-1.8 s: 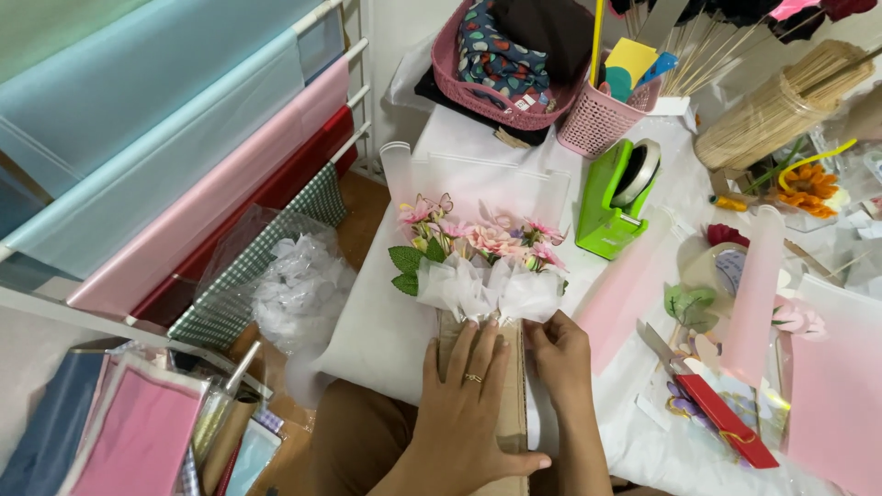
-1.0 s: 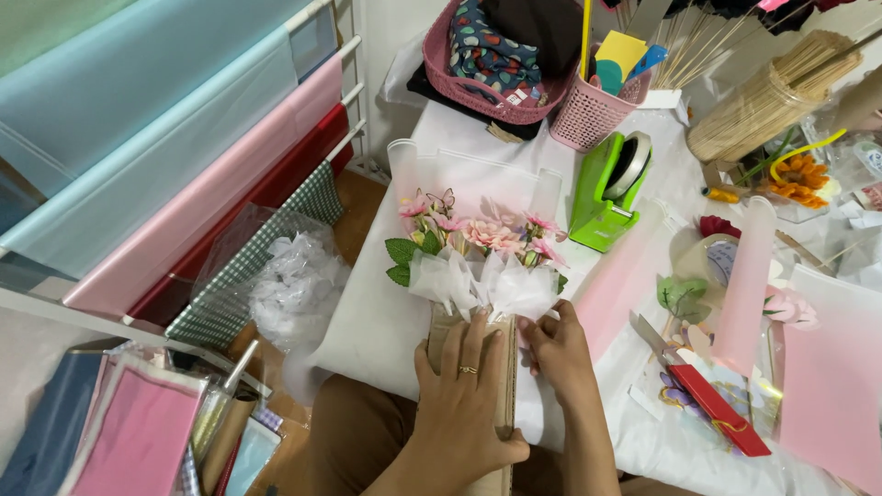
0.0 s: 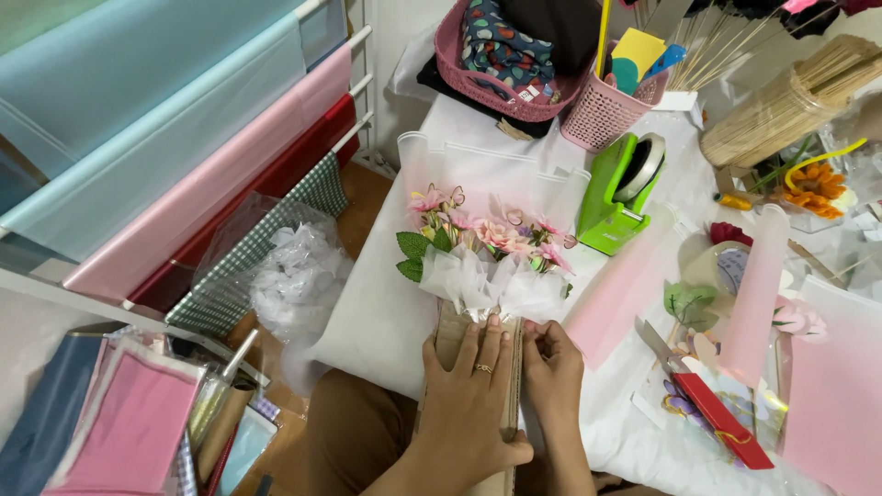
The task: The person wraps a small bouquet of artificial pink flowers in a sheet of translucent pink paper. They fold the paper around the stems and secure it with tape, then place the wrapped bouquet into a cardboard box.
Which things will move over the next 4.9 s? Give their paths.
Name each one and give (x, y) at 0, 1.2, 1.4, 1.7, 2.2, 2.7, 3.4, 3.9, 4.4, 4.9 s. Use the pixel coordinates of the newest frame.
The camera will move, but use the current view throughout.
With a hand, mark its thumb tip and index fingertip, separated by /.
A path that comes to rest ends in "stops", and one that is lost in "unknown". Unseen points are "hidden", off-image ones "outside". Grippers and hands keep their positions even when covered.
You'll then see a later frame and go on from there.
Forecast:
folded translucent pink paper cone: (565, 214) (570, 216) (571, 216) (573, 216) (569, 213) (565, 210) (556, 201) (551, 203) (548, 207) (529, 200)
left hand: (522, 440)/(509, 336) (523, 448)/(509, 340) (519, 442)/(511, 338) (521, 445)/(511, 339) (528, 411)/(512, 335) (499, 340)/(503, 325) (502, 340)/(503, 327) (539, 402)/(505, 333) (523, 418)/(498, 339) (505, 410)/(487, 334)

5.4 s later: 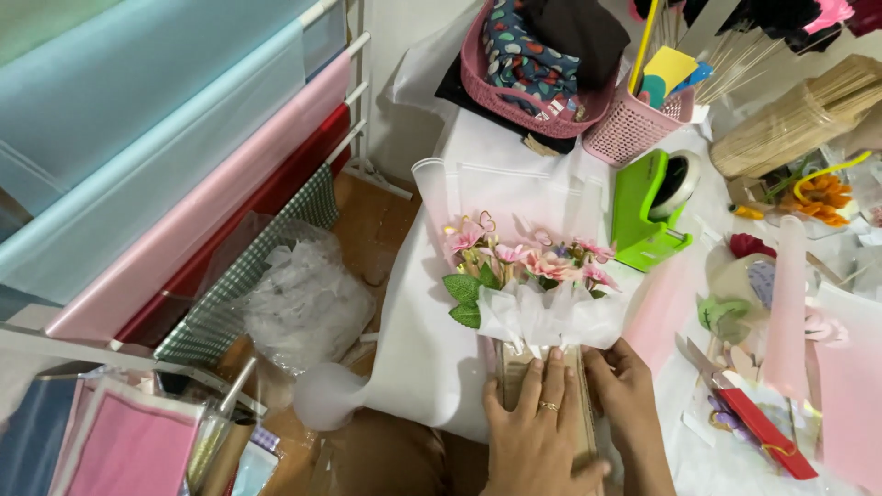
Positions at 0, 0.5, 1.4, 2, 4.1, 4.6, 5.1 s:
pink flower bouquet on cardboard base: (540, 320) (534, 321) (540, 324) (541, 324) (693, 386) (677, 381) (612, 385)
folded translucent pink paper cone: (586, 223) (638, 228) (648, 243) (681, 244) (652, 344) stops
left hand: (605, 471)/(572, 368) (610, 491)/(576, 373) outside/(579, 377) (605, 491)/(584, 373) outside/(729, 467) (735, 467)/(738, 472) (566, 429)/(555, 400)
right hand: (586, 349)/(580, 345) (580, 357)/(579, 360) (584, 354)/(586, 367) (582, 368)/(573, 349) unknown

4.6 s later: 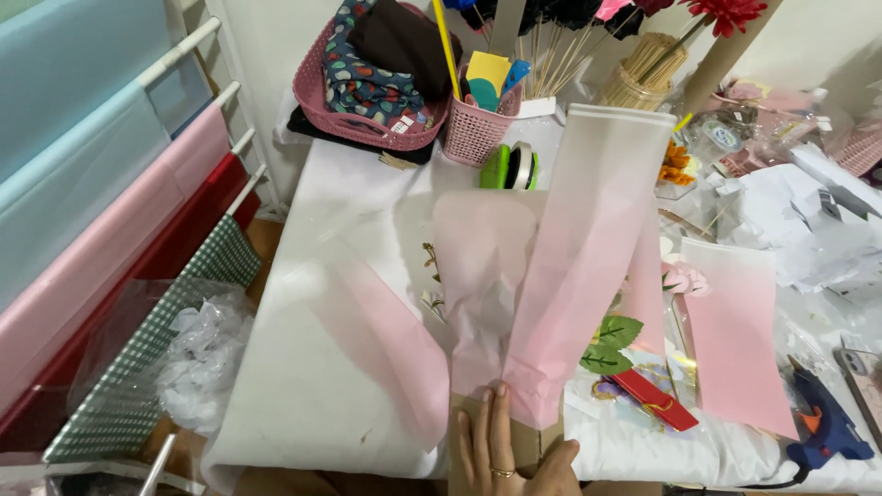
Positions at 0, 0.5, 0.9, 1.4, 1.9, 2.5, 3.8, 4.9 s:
pink flower bouquet on cardboard base: (507, 361) (509, 378) (396, 336) (404, 337) (401, 329) (407, 318) (388, 353) (370, 337)
folded translucent pink paper cone: (389, 338) (389, 338) (389, 338) (442, 380) (518, 422) (531, 428) (515, 360) (543, 367)
left hand: (558, 434)/(569, 439) (469, 433)/(457, 406) (350, 443)/(331, 395) (413, 435)/(377, 376) (476, 464)/(445, 380) (491, 462)/(452, 369) (462, 479)/(418, 399) (399, 462)/(381, 390)

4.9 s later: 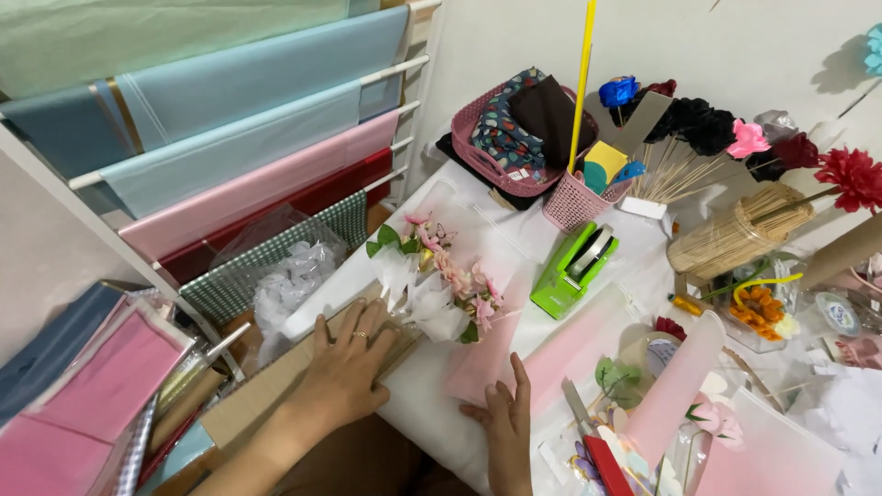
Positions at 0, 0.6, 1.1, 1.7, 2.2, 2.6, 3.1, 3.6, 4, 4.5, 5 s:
pink flower bouquet on cardboard base: (407, 300) (389, 299) (383, 293) (388, 300) (385, 301) (386, 302) (388, 305) (388, 309) stops
folded translucent pink paper cone: (493, 338) (481, 342) (470, 327) (478, 315) (483, 301) stops
left hand: (379, 393)/(393, 338) (407, 345)/(362, 275) (416, 338)/(353, 274) (407, 341)/(353, 279) (407, 345)/(355, 282) (402, 351)/(357, 286) (403, 355)/(357, 287) (385, 375)/(357, 292) (384, 382)/(351, 297) (391, 383)/(349, 296) (397, 369)/(346, 297)
right hand: (493, 386)/(512, 357) (475, 387)/(482, 374) (444, 360)/(448, 375) (420, 349)/(426, 360) (404, 366)/(406, 364) (405, 353)/(408, 352) (409, 357)/(406, 349) (402, 355)/(405, 362) (401, 357)/(391, 371) stops

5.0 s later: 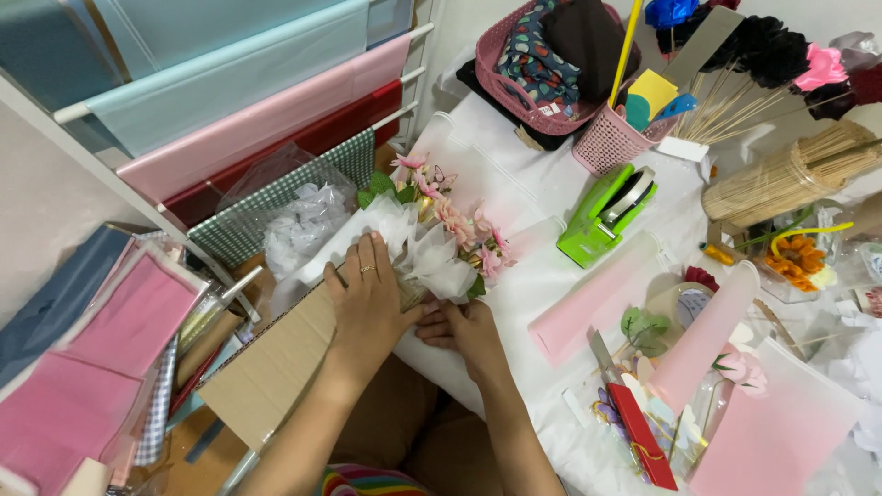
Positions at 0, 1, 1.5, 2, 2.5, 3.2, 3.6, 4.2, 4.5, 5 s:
folded translucent pink paper cone: (524, 245) (524, 239) (527, 241) (527, 257) (526, 272) (525, 274) (532, 272) (532, 272) (526, 279) (525, 270)
left hand: (430, 311)/(376, 237) (423, 311)/(375, 235) (433, 303)/(376, 233) (419, 299)/(382, 234) stops
right hand: (437, 300)/(426, 309) (439, 309)/(432, 310) (478, 314)/(471, 307) (536, 249)/(530, 264) (560, 261)/(559, 272) (582, 266)/(589, 263) (622, 245)/(628, 233) (610, 232)/(644, 228) (558, 296)/(534, 267) (549, 287)/(533, 254)

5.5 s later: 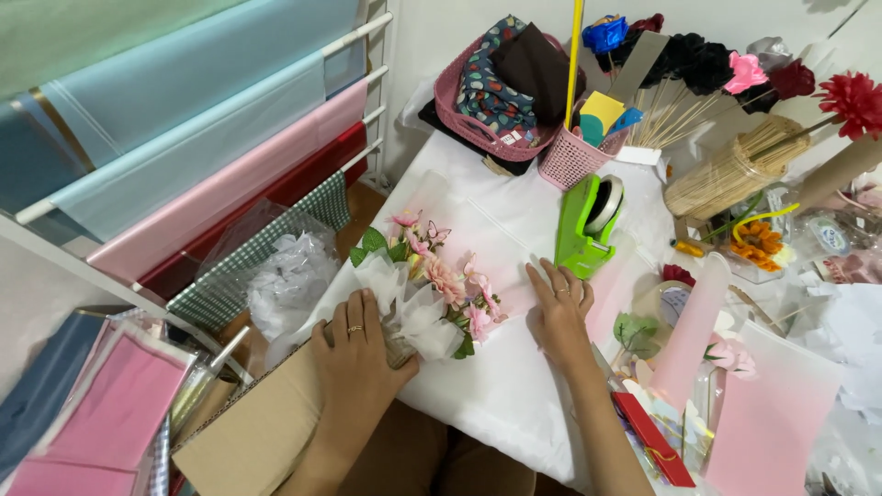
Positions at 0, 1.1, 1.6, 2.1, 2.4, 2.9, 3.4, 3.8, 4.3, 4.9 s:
folded translucent pink paper cone: (606, 289) (606, 289) (606, 289) (593, 328) (593, 329) (590, 324) (586, 321) (568, 313) (564, 319) (564, 319)
right hand: (551, 311)/(530, 269) (604, 227)/(630, 221) (613, 275)/(636, 261) (600, 289)/(606, 282) (597, 273)/(596, 280) (592, 269)/(596, 279) (605, 292)/(603, 297) (594, 293)/(598, 302) (620, 317)/(626, 327) (581, 363)/(599, 379)

